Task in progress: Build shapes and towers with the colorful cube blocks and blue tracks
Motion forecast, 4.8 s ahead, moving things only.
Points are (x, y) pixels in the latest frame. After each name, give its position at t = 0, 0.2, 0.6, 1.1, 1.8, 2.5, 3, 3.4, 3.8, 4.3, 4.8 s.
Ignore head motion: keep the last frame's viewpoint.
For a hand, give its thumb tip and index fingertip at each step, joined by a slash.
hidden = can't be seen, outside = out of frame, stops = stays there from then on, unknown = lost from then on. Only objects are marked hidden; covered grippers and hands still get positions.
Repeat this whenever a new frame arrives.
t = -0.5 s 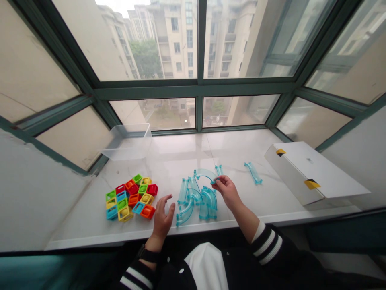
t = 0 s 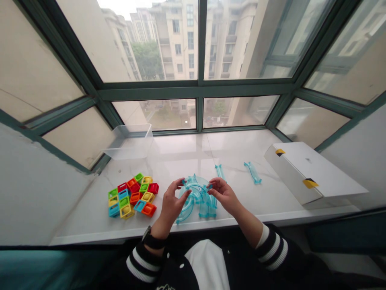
curved translucent blue track: (197, 184) (197, 184) (211, 179) (240, 173) stops
left hand: (189, 189)/(185, 179) (189, 189)/(185, 179) (190, 191)/(185, 177) (169, 204)/(168, 196) (170, 204)/(170, 197) (170, 204)/(170, 197) (172, 204)/(172, 198) (176, 206)/(175, 198) (184, 219)/(178, 197) (181, 210)/(175, 196) (173, 194)/(172, 190)
right hand: (210, 190)/(210, 184) (212, 193)/(207, 190) (221, 193)/(219, 194) (243, 182)/(241, 181) (239, 181)/(238, 177) (241, 182)/(238, 180) (241, 182)/(240, 178) (234, 189)/(233, 185) (214, 218)/(210, 192) (207, 211)/(203, 189) (212, 203)/(210, 190)

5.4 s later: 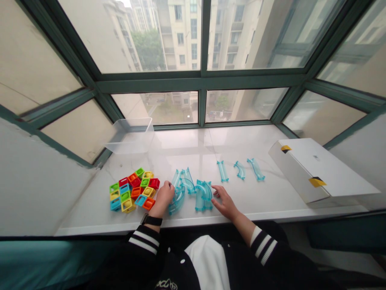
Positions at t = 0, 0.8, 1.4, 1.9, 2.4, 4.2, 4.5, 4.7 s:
straight translucent blue track: (175, 180) (173, 175) (171, 170) (197, 173) (210, 171) (223, 168) stops
left hand: (171, 185)/(171, 185) (173, 183)/(174, 185) (175, 181)/(175, 184) (198, 187)/(200, 186) (211, 186)/(212, 183) (229, 185)/(221, 176) unknown
right hand: (213, 199)/(212, 187) (213, 199)/(211, 187) (214, 198)/(213, 187) (207, 198)/(205, 188) (216, 190)/(212, 190) (228, 179)/(224, 177) (228, 180)/(225, 174) (228, 181)/(227, 173)

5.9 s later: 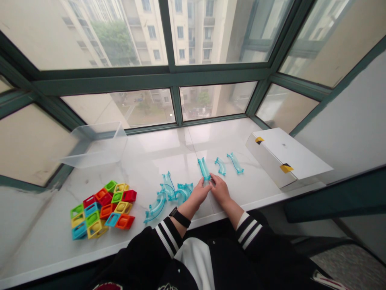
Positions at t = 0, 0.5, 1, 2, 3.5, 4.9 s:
curved translucent blue track: (157, 207) (157, 207) (157, 207) (157, 207) (162, 203) (154, 185)
left hand: (212, 185)/(207, 176) (213, 185)/(208, 175) (213, 186)/(208, 175) (213, 185)/(207, 175) (161, 212)/(157, 201) (158, 199)/(151, 190)
right hand: (211, 183)/(208, 174) (211, 183)/(208, 174) (211, 183)/(208, 174) (211, 183)/(209, 173) (217, 188)/(215, 183) (210, 185)/(207, 182)

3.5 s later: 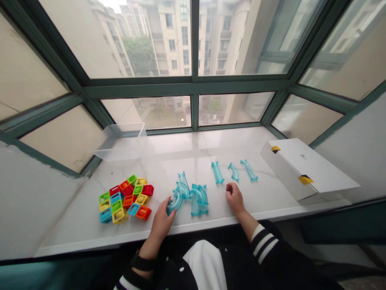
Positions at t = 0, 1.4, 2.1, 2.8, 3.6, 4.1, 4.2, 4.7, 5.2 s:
curved translucent blue track: (176, 201) (173, 182) (211, 175) (236, 168) stops
left hand: (174, 209)/(171, 197) (175, 195)/(169, 186) (197, 199)/(196, 185) (172, 206)/(167, 194) stops
right hand: (229, 192)/(227, 187) (224, 188)/(221, 185) (215, 190)/(215, 188) (240, 177)/(239, 177) (238, 178)/(236, 177) stops

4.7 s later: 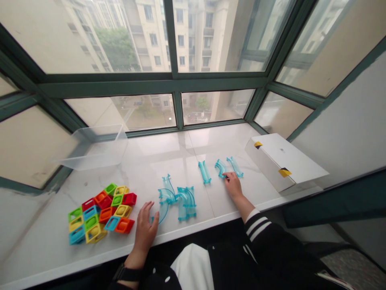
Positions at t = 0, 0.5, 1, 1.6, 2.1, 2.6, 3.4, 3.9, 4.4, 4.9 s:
curved translucent blue track: (163, 211) (163, 211) (163, 211) (163, 211) (163, 211) (162, 213) (156, 209) (159, 202) (183, 186) (202, 177)
left hand: (157, 213)/(154, 203) (157, 213)/(154, 204) (157, 213)/(156, 206) (157, 213)/(157, 206) (158, 214)/(155, 205) (162, 215)/(156, 205) (153, 214)/(154, 208) (155, 200)/(160, 201) (186, 197)/(184, 189) (185, 203)/(186, 190)
right hand: (226, 179)/(222, 176) (226, 178)/(221, 176) (227, 178)/(222, 176) (226, 179)/(223, 172) (226, 178)/(227, 169) (222, 189)/(223, 187) (208, 196)/(207, 196) (208, 194)/(207, 194) (188, 208)/(184, 199) (209, 189)/(209, 187)

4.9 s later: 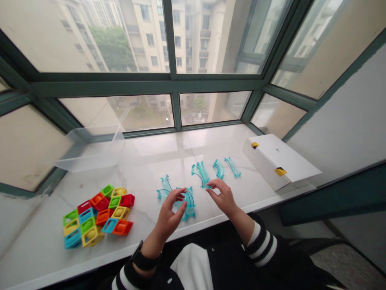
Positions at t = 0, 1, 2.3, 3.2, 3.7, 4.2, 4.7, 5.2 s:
curved translucent blue track: (201, 176) (221, 164) stops
curved translucent blue track: (183, 199) (183, 199) (183, 199) (183, 199) (183, 199) (183, 199) (178, 212) (183, 201)
left hand: (185, 202)/(185, 189) (167, 214)/(168, 207) (167, 213)/(167, 206) (167, 213)/(167, 206) (167, 203)/(167, 195) (166, 210)/(164, 202) (171, 215)/(166, 200) (179, 213)/(179, 202)
right hand: (208, 188)/(208, 186) (224, 173)/(223, 173) (224, 176)/(221, 173) (215, 193)/(213, 194) (199, 202)/(195, 192) (194, 212)/(190, 197) (190, 214)/(185, 201) (192, 204)/(190, 197)

